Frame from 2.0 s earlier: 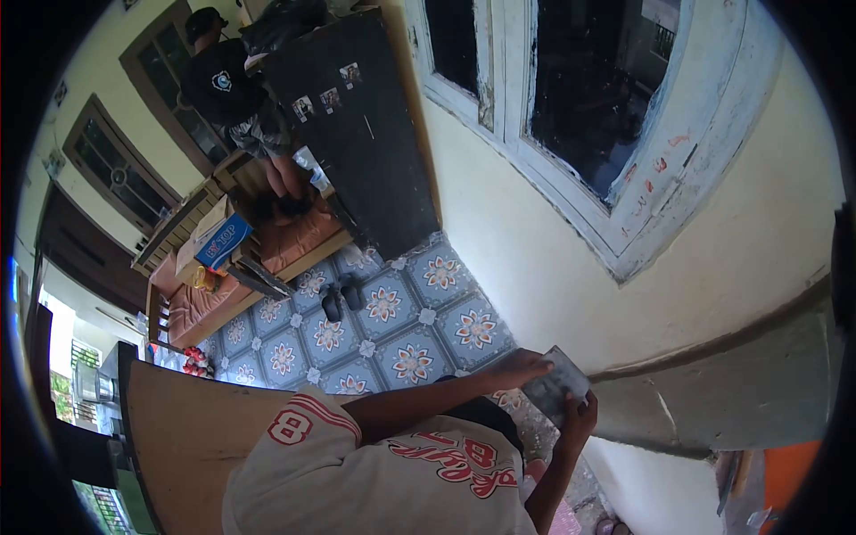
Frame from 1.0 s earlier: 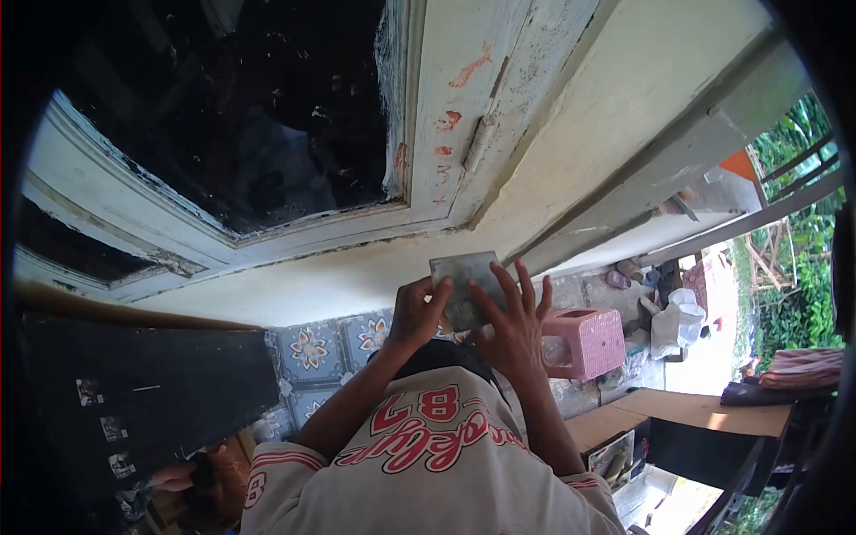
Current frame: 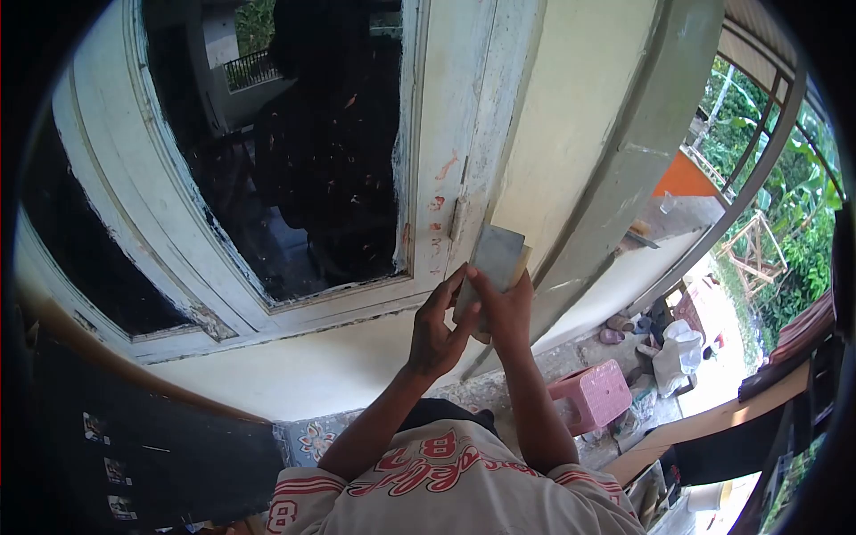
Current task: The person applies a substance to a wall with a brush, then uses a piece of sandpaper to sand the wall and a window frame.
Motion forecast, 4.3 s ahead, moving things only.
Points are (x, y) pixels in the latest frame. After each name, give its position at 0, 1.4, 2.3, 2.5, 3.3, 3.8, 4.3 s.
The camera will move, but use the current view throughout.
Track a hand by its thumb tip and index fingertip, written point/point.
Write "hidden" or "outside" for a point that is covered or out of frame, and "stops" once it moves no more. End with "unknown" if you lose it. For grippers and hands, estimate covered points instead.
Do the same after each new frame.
folded gray sandpaper: (495, 265) (510, 174) (514, 158) (531, 103) (486, 230) (558, 22) (558, 23)
left hand: (472, 304)/(462, 267) (461, 229)/(466, 203) (461, 230)/(468, 206) unknown
right hand: (476, 268)/(485, 259) (503, 178)/(507, 176) (510, 157)/(514, 161) (523, 120)/(527, 127) (487, 230)/(493, 239) (549, 11)/(565, 33) (551, 11)/(569, 30)

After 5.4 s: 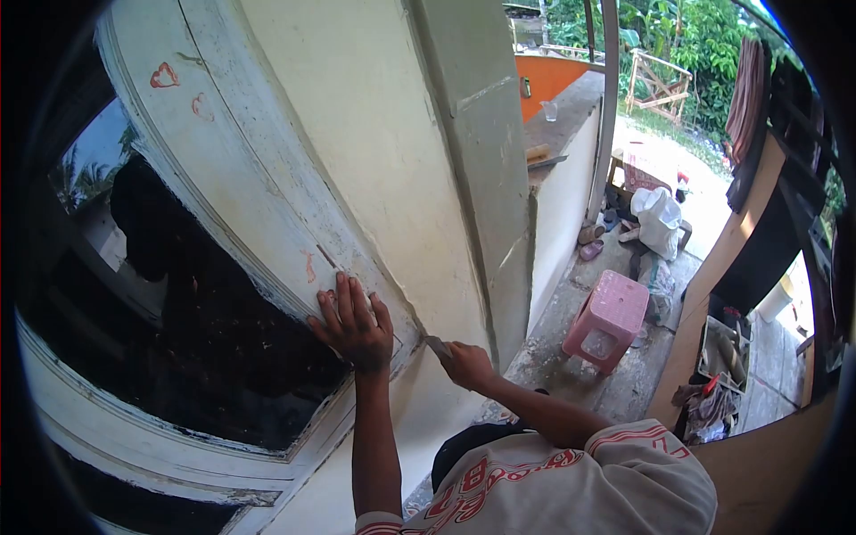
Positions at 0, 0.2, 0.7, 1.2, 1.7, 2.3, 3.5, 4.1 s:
folded gray sandpaper: (439, 349) (452, 366) (443, 357) (448, 369) (447, 371) (453, 371) (446, 377) (435, 374)
right hand: (441, 355)/(446, 352) (447, 362)/(453, 360) (437, 355)/(445, 355) (442, 364)/(451, 368) (444, 367)/(451, 369) (449, 367)/(457, 370) (442, 372)/(450, 374) (433, 369)/(441, 373)

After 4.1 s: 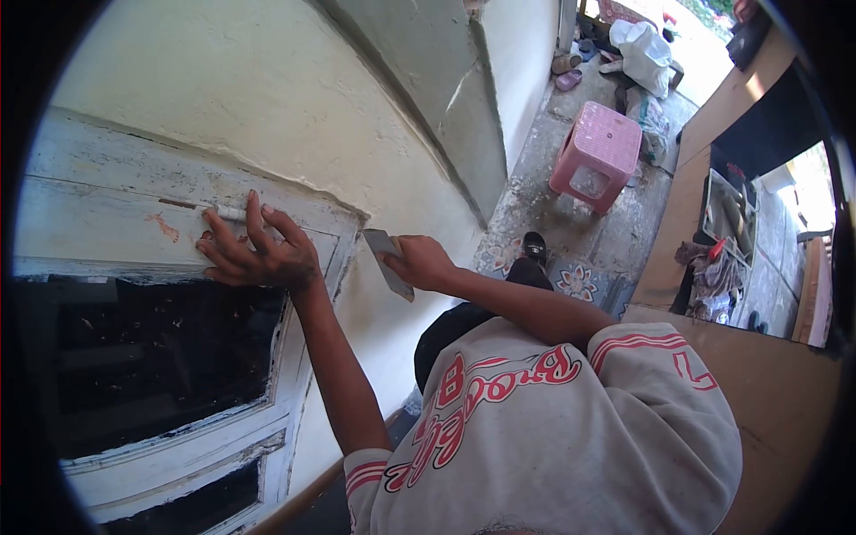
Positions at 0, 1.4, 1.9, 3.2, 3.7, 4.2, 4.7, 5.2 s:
folded gray sandpaper: (387, 261) (366, 203) (305, 183) (280, 153) (283, 186) (299, 182) (314, 179) (327, 190)
right hand: (382, 257)/(395, 257) (362, 203)/(371, 198) (314, 189)/(313, 175) (281, 166)/(298, 156) (293, 187)/(303, 174) (307, 201)/(308, 189) (317, 194)/(318, 183) (322, 193)/(326, 185)

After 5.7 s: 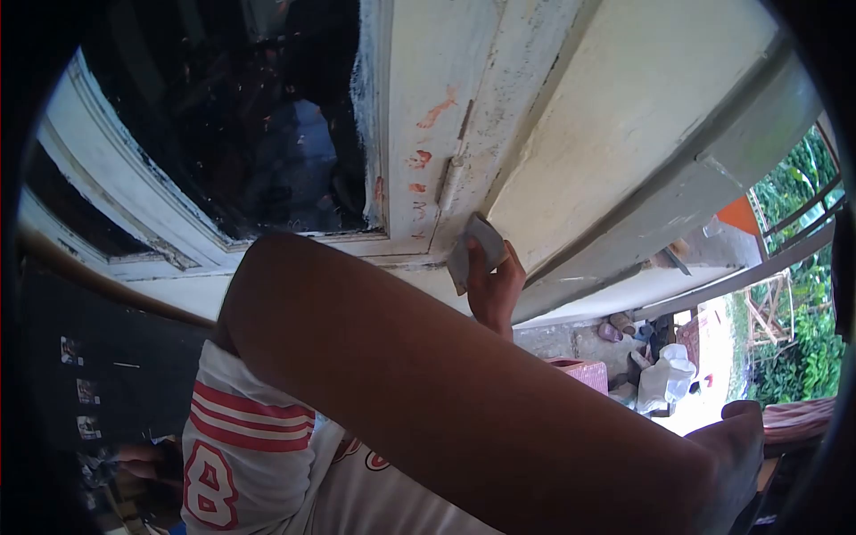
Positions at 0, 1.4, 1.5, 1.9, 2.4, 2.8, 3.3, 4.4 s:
folded gray sandpaper: (476, 249) (495, 245) (495, 238) (497, 205) (507, 191) (511, 189) (512, 183) (528, 156)
left hand: (627, 402)/(653, 392) (591, 342)/(628, 332) (524, 251)/(548, 232) (449, 195)/(458, 154) (458, 199)/(462, 169) (457, 199)/(462, 171) (459, 200)/(462, 170) (454, 199)/(454, 169)
right hand: (473, 243)/(477, 237) (490, 248)/(496, 243) (502, 232)/(508, 227) (503, 191)/(512, 191) (517, 174)/(526, 184) (512, 171)/(524, 186) (514, 161)/(524, 177) (529, 137)/(541, 153)

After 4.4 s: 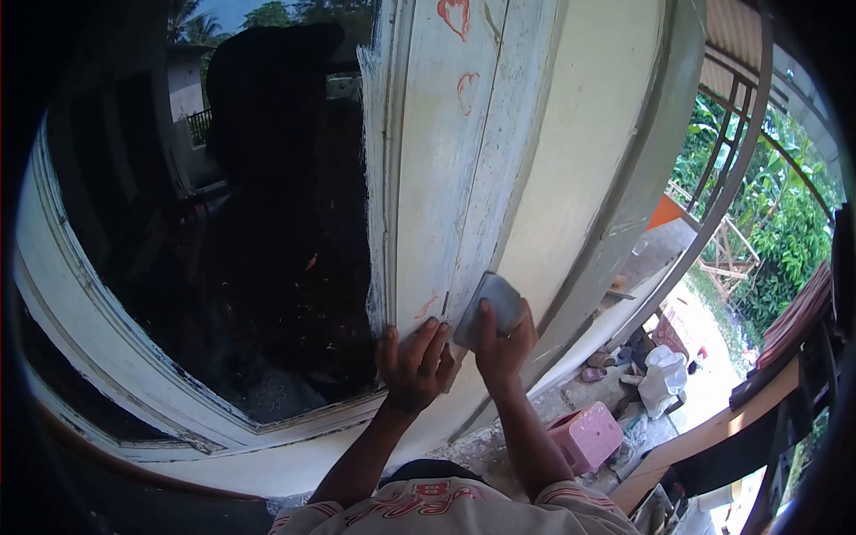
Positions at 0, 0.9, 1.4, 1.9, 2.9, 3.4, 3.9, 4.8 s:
folded gray sandpaper: (490, 308) (482, 321) (481, 330) (516, 248) (537, 285) (507, 272) (507, 259) (542, 263)
right hand: (487, 296)/(497, 301) (479, 306)/(491, 312) (477, 318)/(490, 325) (510, 232)/(526, 253) (526, 274)/(593, 244) (501, 263)/(521, 247) (490, 279)/(500, 243) (552, 261)/(566, 237)

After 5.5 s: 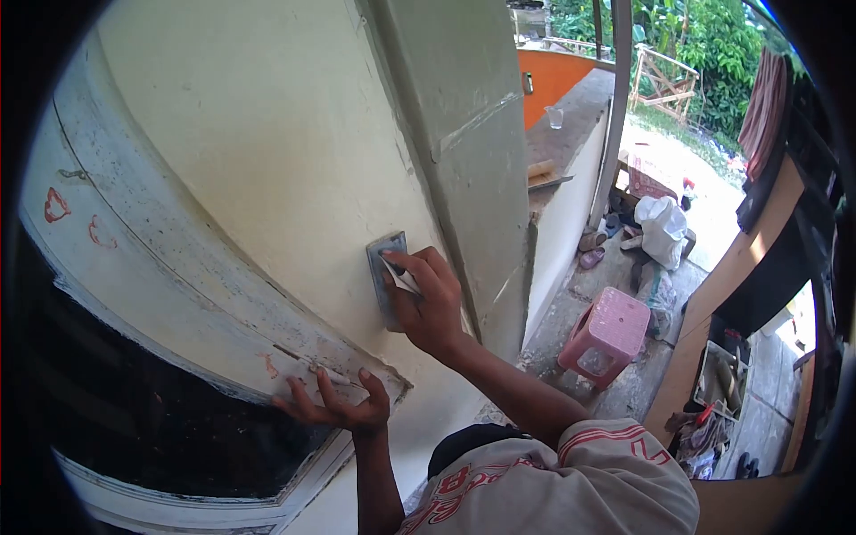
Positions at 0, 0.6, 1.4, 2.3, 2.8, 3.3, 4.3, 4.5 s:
folded gray sandpaper: (389, 277) (393, 273) (402, 269) stops
left hand: (361, 369)/(324, 365) (416, 302)/(384, 288) stops
right hand: (396, 289)/(390, 252) (410, 282)/(403, 265) (432, 168)/(437, 154) (438, 170)/(439, 156) (444, 162)/(446, 156) (458, 156)/(460, 151) stops

